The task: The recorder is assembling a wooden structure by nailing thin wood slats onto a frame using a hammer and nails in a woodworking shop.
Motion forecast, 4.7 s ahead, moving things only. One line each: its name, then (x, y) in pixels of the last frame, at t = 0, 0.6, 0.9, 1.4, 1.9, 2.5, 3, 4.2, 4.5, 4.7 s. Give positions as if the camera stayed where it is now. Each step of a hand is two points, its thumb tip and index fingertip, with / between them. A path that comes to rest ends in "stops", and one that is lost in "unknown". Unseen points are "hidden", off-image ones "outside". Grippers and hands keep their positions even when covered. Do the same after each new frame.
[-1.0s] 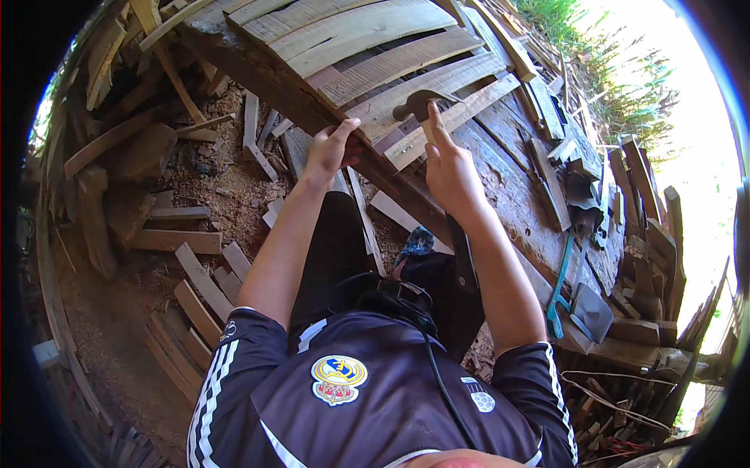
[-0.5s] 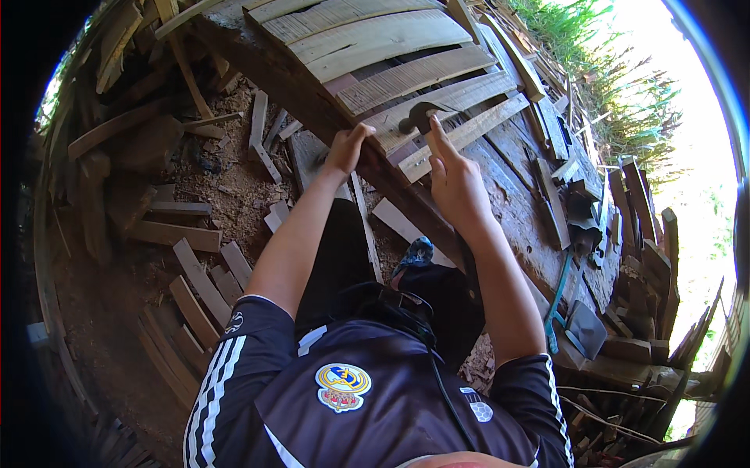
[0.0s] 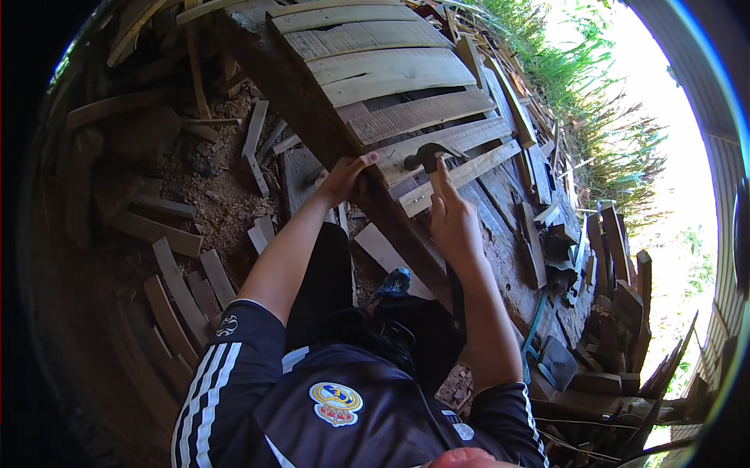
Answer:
claw hammer with black grip: (449, 222) (460, 197) (450, 211) (477, 198) (483, 197) (456, 224) (464, 219) (499, 248) (510, 269) (511, 279)
left hand: (371, 155)/(368, 182) (372, 153)/(365, 184) (372, 150)/(368, 182) (370, 152)/(366, 181) (368, 147)/(366, 179) (363, 150)/(356, 183) (361, 148)/(356, 178) (357, 139)/(328, 109) (379, 136)/(369, 100) (382, 134)/(369, 102)
right hand: (435, 202)/(443, 158) (453, 169)/(466, 116) (437, 164)/(440, 116) (470, 161)/(489, 119) (466, 168)/(483, 123) (433, 175)/(431, 141) (442, 167)/(448, 125) (474, 224)/(483, 189) (501, 248)/(507, 228) (488, 265)/(492, 251)

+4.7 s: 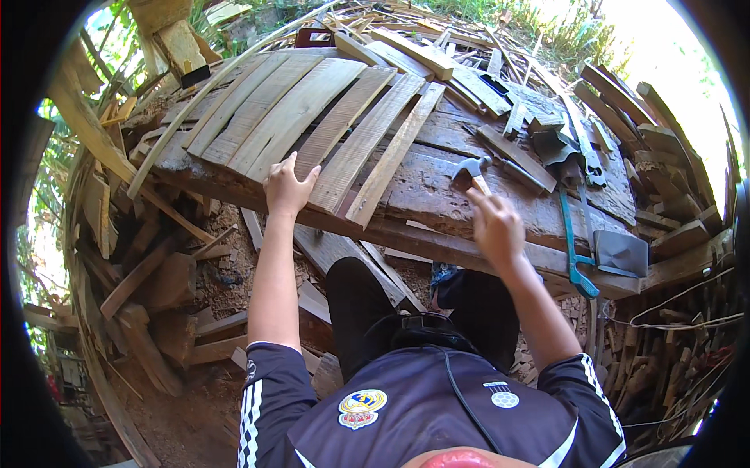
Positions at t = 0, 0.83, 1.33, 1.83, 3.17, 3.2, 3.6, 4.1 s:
claw hammer with black grip: (491, 213) (503, 227) stops
slatted wooden panel: (311, 121) (306, 122) (329, 138) (396, 177) (451, 140) (449, 140) (453, 156) (426, 214)
left hand: (317, 170)/(292, 154) (297, 183)/(300, 186) (334, 201)/(338, 204) (257, 239)/(282, 215) (243, 146)/(276, 109) (241, 144)/(275, 107) (245, 173)/(279, 132) (271, 258)/(291, 225)
right hand: (476, 211)/(471, 195) (384, 179)/(393, 169) (419, 181)/(418, 185) (519, 231)/(515, 228) (633, 246)/(617, 218) (634, 245)/(618, 217) (623, 255)/(608, 229) (519, 317)/(540, 284)

